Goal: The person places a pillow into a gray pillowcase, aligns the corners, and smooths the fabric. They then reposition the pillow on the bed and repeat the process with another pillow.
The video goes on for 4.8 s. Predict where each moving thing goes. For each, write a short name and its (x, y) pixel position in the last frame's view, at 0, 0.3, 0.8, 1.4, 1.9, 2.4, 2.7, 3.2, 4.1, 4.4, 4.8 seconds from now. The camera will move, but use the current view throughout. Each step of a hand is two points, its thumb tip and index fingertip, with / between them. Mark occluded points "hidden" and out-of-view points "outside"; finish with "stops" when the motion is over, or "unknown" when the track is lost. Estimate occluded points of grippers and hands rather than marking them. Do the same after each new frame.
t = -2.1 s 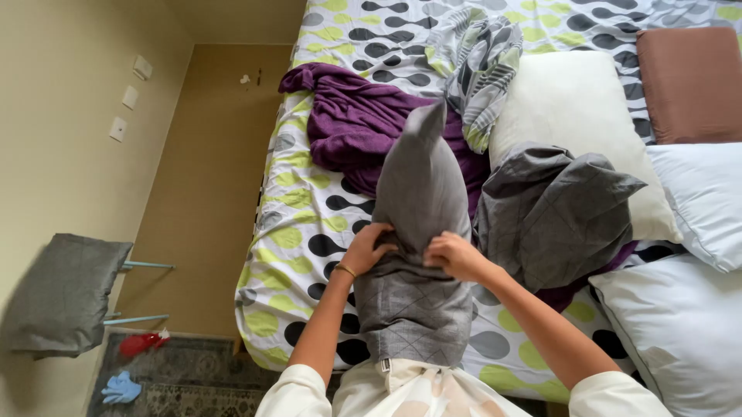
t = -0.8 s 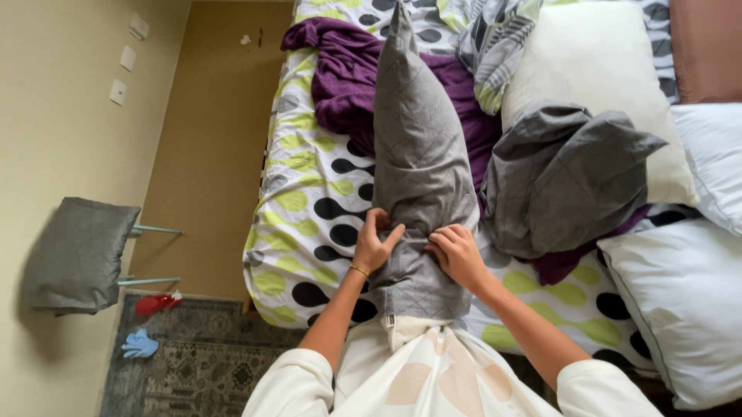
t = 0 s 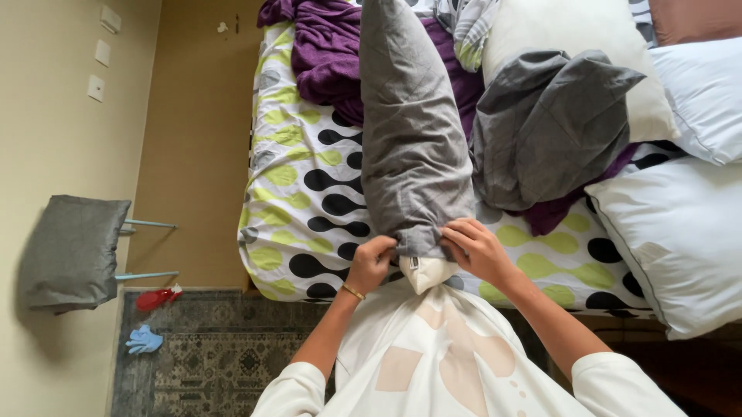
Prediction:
pillow in gray pillowcase: (413, 133) (427, 139) (458, 144) (466, 134) (459, 137) (439, 157) (445, 178) (451, 166) (446, 171) (448, 160) (448, 161)
left hand: (391, 249)/(398, 244) (405, 247)/(416, 248) (430, 246)/(435, 258) (432, 235)/(435, 251) (429, 241)/(429, 257) (424, 256)/(423, 266) (437, 320)/(436, 327) (432, 316)/(428, 325) (427, 317)/(417, 327) (409, 298)/(403, 307) (413, 282)/(414, 284)
right hand: (442, 238)/(437, 230) (484, 267)/(466, 262) (455, 277)/(465, 236) (441, 269)/(461, 235) (458, 247)/(460, 233) (452, 290)/(468, 310) (467, 305)/(489, 304) (466, 317)/(468, 322) (459, 322)/(464, 329) (459, 321)/(463, 320) (446, 310)/(455, 321)

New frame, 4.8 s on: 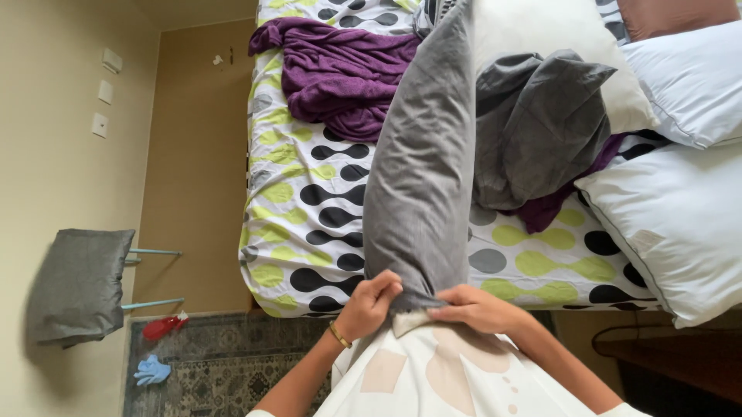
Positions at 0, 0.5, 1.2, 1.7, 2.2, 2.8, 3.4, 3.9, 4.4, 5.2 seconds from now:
pillow in gray pillowcase: (422, 168) (415, 176) (413, 161) (381, 113) (377, 112) (377, 106) (389, 117) (386, 126) (377, 123) (337, 71)
left hand: (398, 289)/(400, 291) (401, 313)/(393, 325) (353, 275)/(359, 286) (362, 196)/(368, 190) (351, 226)/(344, 231) (330, 234)/(342, 222) (324, 235)/(332, 220) (326, 252)/(335, 238) (297, 201)/(294, 206) (423, 147)/(411, 159)
right hand: (434, 315)/(444, 325) (464, 303)/(455, 289) (435, 297)/(437, 275) (399, 161)/(391, 164) (411, 189)/(404, 182) (394, 237)/(397, 232) (418, 220)/(418, 222) (416, 232)/(413, 232) (418, 206)/(420, 198) (397, 163)/(410, 156)

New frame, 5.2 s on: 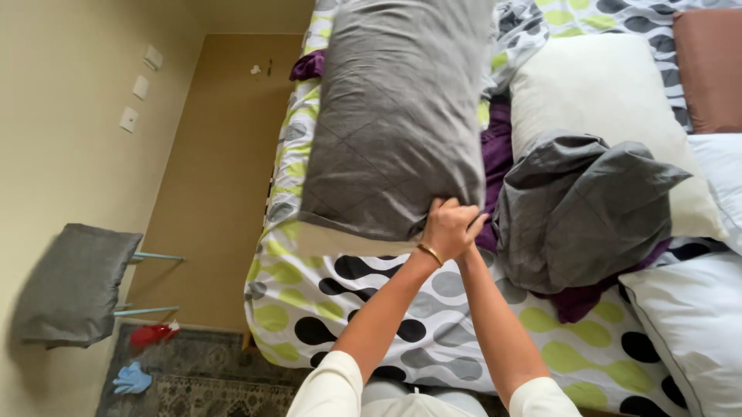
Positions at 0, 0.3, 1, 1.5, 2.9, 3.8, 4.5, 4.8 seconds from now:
pillow in gray pillowcase: (400, 116) (368, 133) (386, 147) (392, 137) (376, 141) (340, 168) (340, 157) (351, 163)
left hand: (488, 217)/(470, 225) (409, 237)/(405, 225) (320, 242)/(330, 234) (319, 224)/(326, 217) (380, 280)/(379, 271) (362, 297)/(356, 290) (371, 272)/(368, 271) (357, 267)/(358, 261)
right hand: (443, 215)/(457, 208) (415, 242)/(424, 221) (399, 282)/(404, 286) (398, 228)/(415, 217) (402, 265)/(396, 267) (378, 273)/(379, 276) (395, 255)/(394, 254) (388, 248)/(387, 249)

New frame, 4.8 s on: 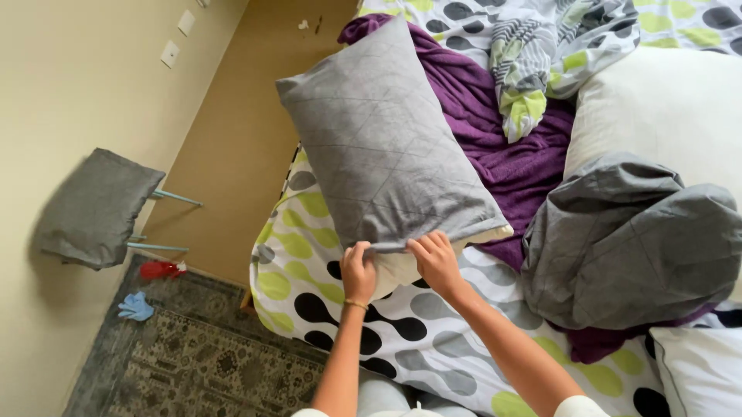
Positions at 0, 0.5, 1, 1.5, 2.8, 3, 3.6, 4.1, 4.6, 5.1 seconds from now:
pillow in gray pillowcase: (386, 145) (352, 147) (358, 160) (410, 142) (418, 160) (424, 152) (413, 117) (438, 96) (424, 103) (418, 113)
left hand: (370, 254)/(373, 248) (396, 286)/(394, 292) (348, 209)/(347, 218) (355, 191)/(344, 195) (332, 268)/(337, 247) (326, 267)/(328, 248) (361, 224)/(361, 210) (372, 193)/(372, 185) (367, 215)/(370, 208) (353, 228)/(354, 227)
right hand: (407, 245)/(406, 244) (421, 269)/(427, 273) (396, 283)/(402, 286) (384, 290)/(388, 287) (449, 319)/(448, 316) (443, 298)/(444, 295) (422, 206)/(432, 191) (396, 221)/(399, 195) (407, 235)/(404, 240) (404, 227)/(402, 228)

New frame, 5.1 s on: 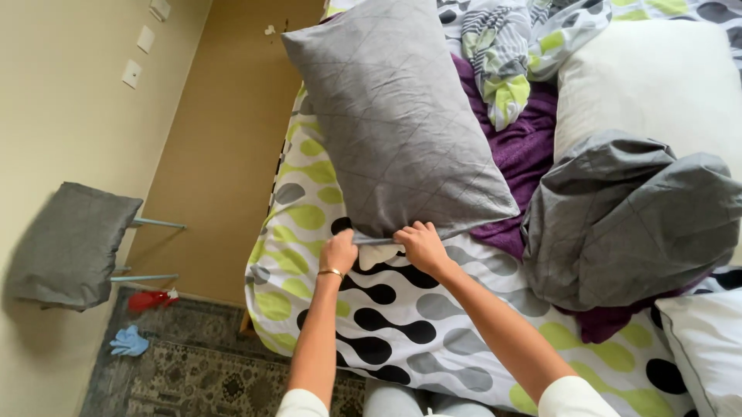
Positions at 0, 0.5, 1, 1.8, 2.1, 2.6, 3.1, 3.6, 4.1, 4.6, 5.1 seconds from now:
pillow in gray pillowcase: (403, 125) (386, 133) (386, 133) (413, 124) (395, 127) (409, 128) (404, 129) (393, 122) (389, 138) (447, 140) (447, 146)
left hand: (350, 246)/(351, 245) (385, 292)/(385, 297) (379, 266)/(371, 256) (355, 232)/(342, 206) (337, 255)/(321, 226) (335, 249)/(333, 247) (325, 247)/(326, 235) (339, 260)/(340, 244) (356, 260)/(357, 259) (349, 270)/(352, 258) (365, 264)/(359, 266)
right hand: (402, 241)/(400, 242) (406, 255)/(407, 260) (470, 175)/(503, 161) (460, 213)/(475, 220) (420, 258)/(427, 234) (431, 306)/(429, 303) (381, 229)/(374, 225) (386, 245)/(389, 249) (378, 277)/(385, 283) (381, 277)/(388, 267) (390, 201)/(410, 170)

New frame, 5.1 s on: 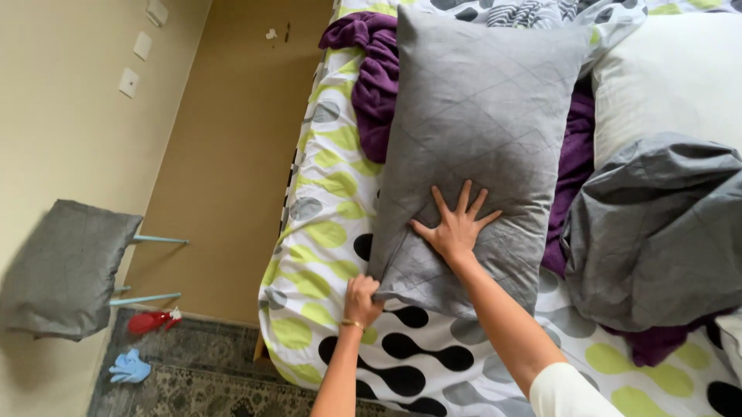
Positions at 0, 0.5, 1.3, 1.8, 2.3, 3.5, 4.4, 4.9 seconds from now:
pillow in gray pillowcase: (475, 162) (464, 165) (465, 150) (467, 167) (472, 173) (479, 207) (497, 191) (486, 186)
left hand: (387, 289)/(380, 292) (377, 311)/(375, 310) (436, 208)/(411, 183) (378, 253)/(363, 242) (367, 203)/(368, 216) (414, 324)/(422, 302) (437, 324)/(448, 320) (445, 311)/(446, 314)
right hand: (413, 222)/(435, 189) (425, 257)/(436, 227) (454, 204)/(480, 178) (509, 265)/(540, 248) (529, 239)/(542, 235) (478, 268)/(488, 254) (493, 334)/(486, 327) (480, 334)/(471, 335)

